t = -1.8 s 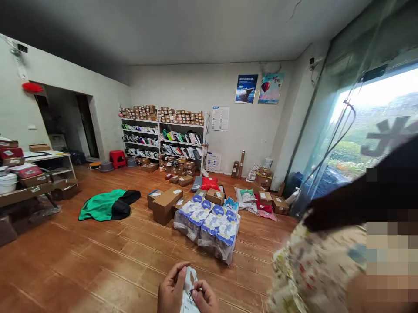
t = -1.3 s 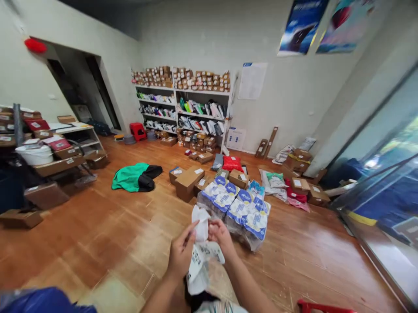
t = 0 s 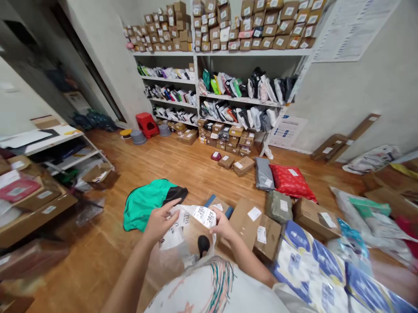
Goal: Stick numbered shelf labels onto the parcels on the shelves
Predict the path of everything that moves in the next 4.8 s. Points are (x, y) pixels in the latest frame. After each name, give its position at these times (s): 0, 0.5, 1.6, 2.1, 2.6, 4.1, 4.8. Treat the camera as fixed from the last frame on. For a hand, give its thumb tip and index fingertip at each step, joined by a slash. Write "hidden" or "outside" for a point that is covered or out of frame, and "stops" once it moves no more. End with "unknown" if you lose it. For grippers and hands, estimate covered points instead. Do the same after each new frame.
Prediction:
strip of numbered labels: (188, 223) (187, 144) (214, 105) (240, 97) (265, 90) (268, 83) (273, 88)
label numbered 2024: hidden (191, 143) hidden hidden (270, 87) (269, 82) (277, 87)
label numbered 2025: (210, 218) (195, 146) hidden hidden hidden hidden hidden
left hand: (180, 212)/(180, 202) (178, 143)/(177, 144) unknown
right hand: (208, 232)/(205, 213) (194, 140)/(195, 144) (213, 105)/(213, 106) unknown

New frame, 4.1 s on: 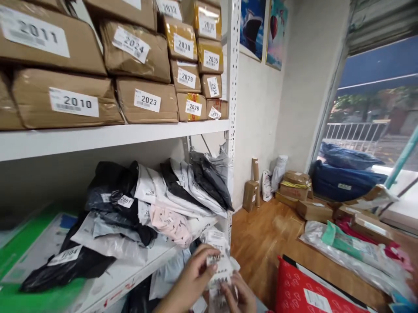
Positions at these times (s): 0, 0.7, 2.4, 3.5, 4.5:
strip of numbered labels: (219, 270) (223, 240) outside (269, 202) (244, 204)
black plastic mailer: (204, 184) (207, 180) (229, 190) (211, 176) (212, 181)
dark grey plastic mailer: (216, 178) (218, 176) (233, 181) (221, 175) (221, 172)
label numbered 2024: (216, 257) (231, 232) outside hidden (245, 192)
left hand: (216, 265)/(219, 258) (206, 173)/(204, 175) (223, 193)/(213, 180) (216, 172)/(215, 174) (207, 184)/(217, 175)
right hand: (223, 286)/(220, 285) (231, 235)/(229, 235) outside (290, 192)/(292, 196) (249, 194)/(248, 196)

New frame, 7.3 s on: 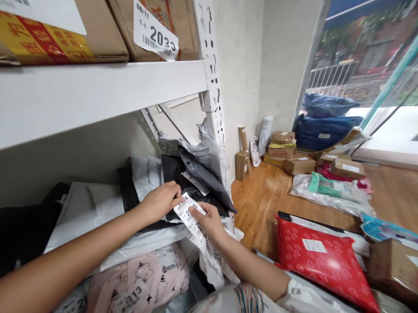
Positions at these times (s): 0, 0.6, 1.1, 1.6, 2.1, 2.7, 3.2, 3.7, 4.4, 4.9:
strip of numbered labels: (198, 228) (229, 222) (217, 195) (216, 197) (216, 202) (215, 201) (218, 203) (215, 204) (223, 268) outside
dark grey plastic mailer: (206, 178) (202, 176) (198, 173) (196, 181) (192, 191) (192, 193) (193, 186) (195, 176) stops
label numbered 2025: (192, 212) (229, 212) (210, 188) (213, 193) (213, 200) (212, 200) (215, 199) (210, 192) (195, 197) (198, 190)
left hand: (184, 197)/(178, 199) (187, 187)/(188, 188) (187, 199)/(195, 188) (175, 178)/(192, 177) (172, 188)/(190, 185) (170, 191)/(189, 185) (184, 187)/(194, 185) (210, 188)/(203, 192) (190, 197)/(189, 195) (209, 212)/(197, 185)
right hand: (189, 205)/(193, 213) (232, 204)/(231, 210) (217, 181)/(214, 187) (219, 187)/(217, 191) (217, 193)/(217, 198) (217, 191)/(217, 198) (220, 190)/(218, 195) (217, 189)/(216, 195) (234, 233)/(245, 250) outside

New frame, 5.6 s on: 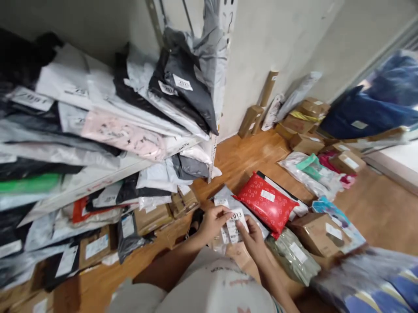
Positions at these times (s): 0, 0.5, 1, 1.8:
strip of numbered labels: (231, 226) (226, 283) (168, 222) (159, 240)
right hand: (237, 223)/(236, 225) (236, 278)/(235, 273) (172, 220)/(174, 219) (165, 234)/(168, 231)

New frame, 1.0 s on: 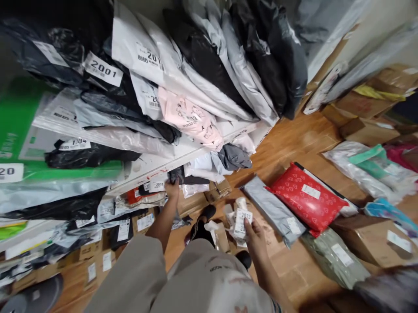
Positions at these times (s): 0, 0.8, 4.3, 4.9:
strip of numbered labels: (238, 223) (232, 241) hidden (175, 189)
right hand: (247, 222)/(244, 219) (242, 238)/(239, 233) unknown

